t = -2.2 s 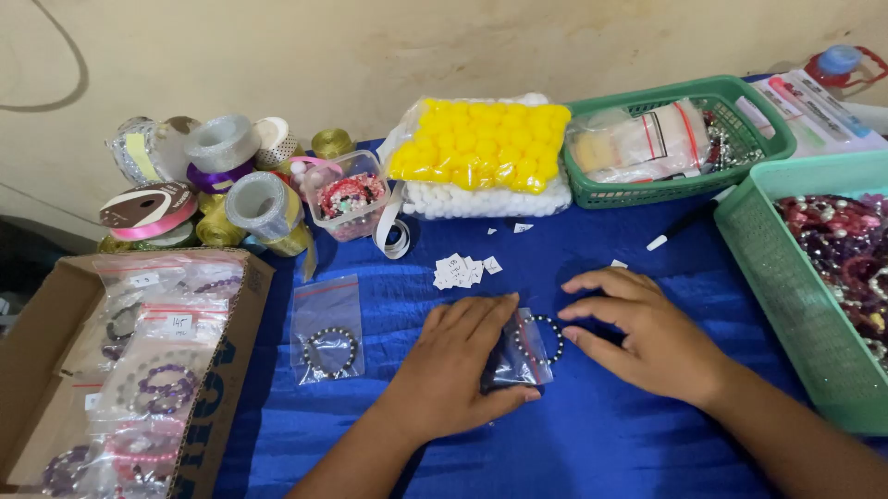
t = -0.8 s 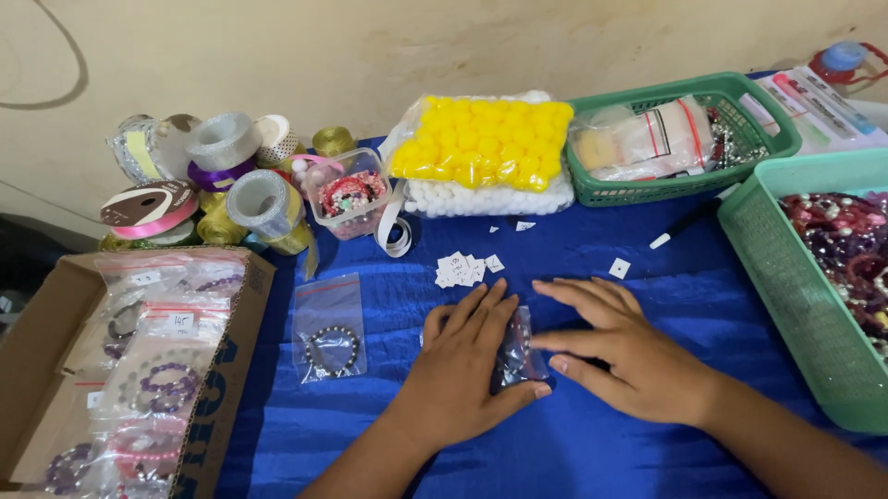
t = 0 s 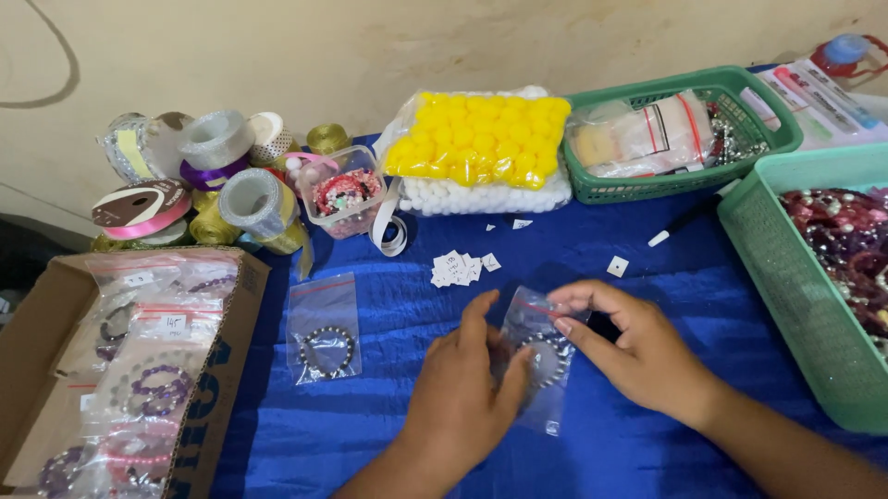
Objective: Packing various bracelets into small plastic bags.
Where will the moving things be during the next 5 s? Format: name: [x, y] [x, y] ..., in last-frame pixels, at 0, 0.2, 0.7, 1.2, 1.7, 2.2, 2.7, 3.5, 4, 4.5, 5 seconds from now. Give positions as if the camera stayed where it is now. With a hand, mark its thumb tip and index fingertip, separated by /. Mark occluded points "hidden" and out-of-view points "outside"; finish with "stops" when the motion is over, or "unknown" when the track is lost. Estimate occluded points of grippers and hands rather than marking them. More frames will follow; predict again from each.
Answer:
black and silver bead bracelet: [542, 360] [545, 366] [540, 392] [543, 399] [544, 410] [543, 403] [541, 400] [548, 372] [532, 372] [346, 337] hidden
small clear zip bag: [536, 360] [538, 370] [538, 369] [536, 370] [536, 370] [535, 370] [534, 368] [550, 351] [536, 355] [341, 319] [335, 285]
left hand: [529, 363]/[493, 301] [495, 328]/[496, 289] [509, 370]/[526, 356] [518, 359]/[523, 333] [519, 393]/[514, 326] [527, 387]/[508, 323] [518, 360]/[508, 321] [530, 354]/[497, 330] [503, 342]/[500, 339] [298, 320]/[290, 311] [337, 304]/[319, 287]
right hand: [560, 328]/[553, 303] [551, 335]/[546, 295] [573, 367]/[556, 363] [551, 354]/[540, 330] [549, 381]/[531, 318] [542, 367]/[522, 321] [552, 360]/[529, 316] [598, 342]/[568, 307] [569, 324]/[554, 303] [584, 306]/[573, 278] [573, 319]/[564, 288]

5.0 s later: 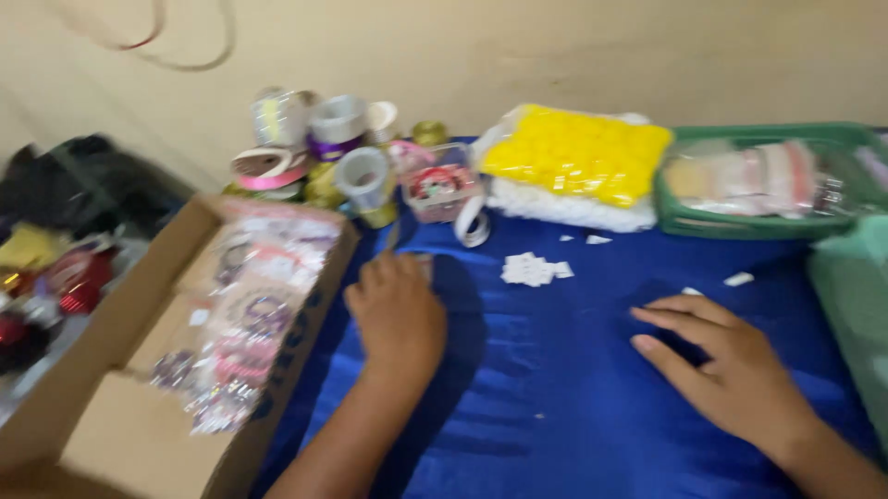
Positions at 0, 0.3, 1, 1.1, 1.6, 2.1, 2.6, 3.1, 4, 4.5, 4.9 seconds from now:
small clear zip bag: [419, 269] [400, 270] [369, 293] stops
left hand: [416, 286]/[403, 268] [400, 276]/[389, 261] [614, 445]/[625, 399] [610, 445]/[619, 400] [606, 443]/[616, 397] [606, 442]/[618, 396] [606, 441]/[617, 395] [606, 439]/[617, 393] [607, 442]/[623, 397] [616, 443]/[632, 397] [626, 440]/[638, 396]
right hand: [643, 346]/[638, 315] [650, 353]/[648, 320] outside outside outside outside outside outside outside outside outside

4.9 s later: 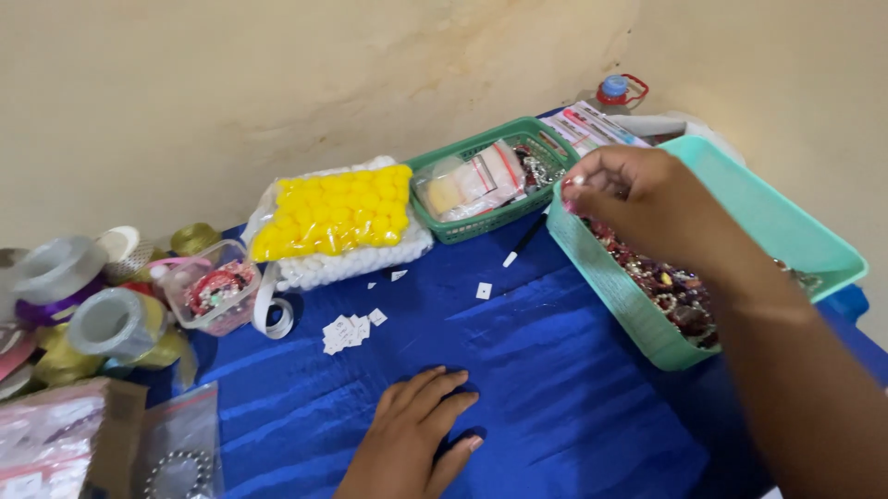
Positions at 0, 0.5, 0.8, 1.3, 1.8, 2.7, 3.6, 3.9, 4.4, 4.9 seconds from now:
red and pink bead strand: [576, 191] [436, 362] [421, 384] [385, 389] [395, 396] [395, 394] [416, 383] [418, 380] [422, 397] [414, 381]
left hand: [474, 446]/[470, 399] [441, 412]/[406, 346] [404, 389]/[412, 383] [309, 373]/[329, 382] [369, 384]/[379, 352] [378, 388]/[380, 392] [357, 369]/[371, 370] [388, 378]/[387, 359] [401, 383]/[398, 372] [370, 367]/[366, 349]
right hand: [570, 195]/[574, 195] [419, 371]/[417, 363] [428, 370]/[420, 349] [434, 385]/[435, 386] [433, 400]/[417, 380] [431, 387]/[437, 375] [438, 352]/[431, 326] [439, 341]/[432, 325] [430, 380]/[410, 361] [444, 335]/[436, 316]

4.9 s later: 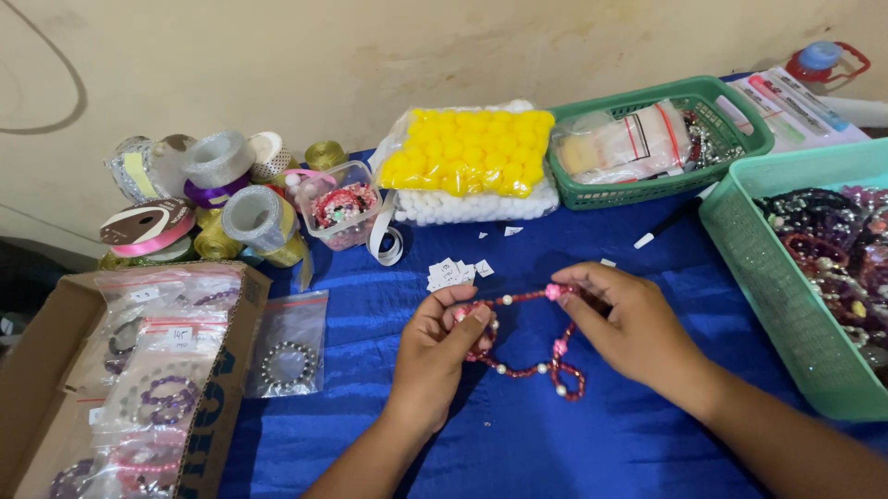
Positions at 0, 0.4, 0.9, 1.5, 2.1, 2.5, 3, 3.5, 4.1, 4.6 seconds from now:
red and pink bead strand: [522, 337] [507, 340] [509, 353] [522, 353] [489, 321] [488, 313] [520, 348] [519, 346] [532, 358] [528, 368]
left hand: [481, 312]/[478, 295] [442, 301]/[441, 276] [505, 342]/[488, 289] [511, 338]/[507, 291] [431, 292]/[439, 261] [438, 290]/[437, 264] [516, 342]/[511, 295] [522, 349]/[508, 288] [524, 372]/[517, 343] [520, 377]/[510, 361]
right hand: [561, 299]/[556, 279] [541, 339]/[546, 329] [538, 392]/[511, 359] [546, 349]/[537, 305] [545, 333]/[551, 331] [550, 323]/[542, 315] [532, 377]/[528, 354] [535, 347]/[517, 311] [540, 359]/[528, 336] [542, 375]/[524, 352]

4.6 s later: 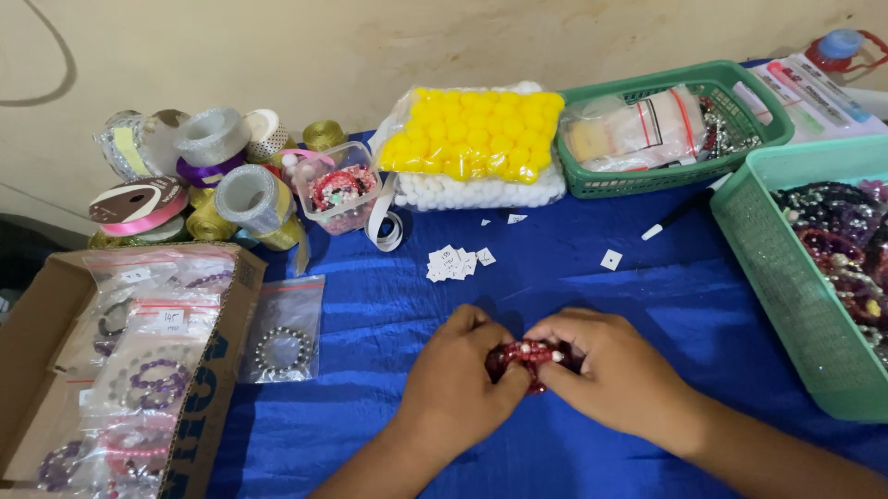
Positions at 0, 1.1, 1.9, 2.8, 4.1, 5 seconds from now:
red and pink bead strand: [529, 360] [526, 352] [544, 349] [530, 355] [531, 355] [524, 353]
small clear zip bag: hidden hidden hidden hidden [629, 148] [538, 340]
left hand: [521, 370]/[511, 354] [513, 392]/[513, 350] [544, 389]/[540, 329] [543, 399]/[537, 330] [542, 394]/[536, 327] [498, 330]/[510, 303]
right hand: [543, 368]/[525, 344] [545, 378]/[537, 349] [634, 247]/[636, 230] [600, 199]/[601, 161] [585, 193]/[597, 176] [556, 317]/[539, 312]

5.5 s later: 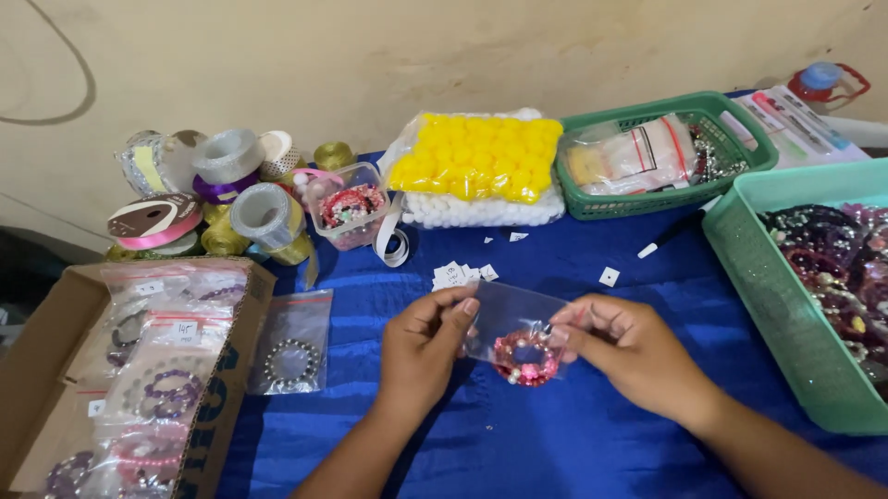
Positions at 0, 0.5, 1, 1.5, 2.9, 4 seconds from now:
small clear zip bag: [518, 326] [508, 296] [504, 312] [500, 309] [495, 355] [479, 359]
left hand: [472, 308]/[476, 294] [448, 299]/[411, 260] [533, 364]/[525, 335] [512, 343]/[496, 348] [518, 398]/[501, 311] [498, 405]/[484, 317]
right hand: [558, 340]/[551, 333] [562, 316]/[547, 314] [548, 329]/[547, 295] [537, 340]/[537, 298] [537, 370]/[526, 325] [554, 384]/[525, 321]

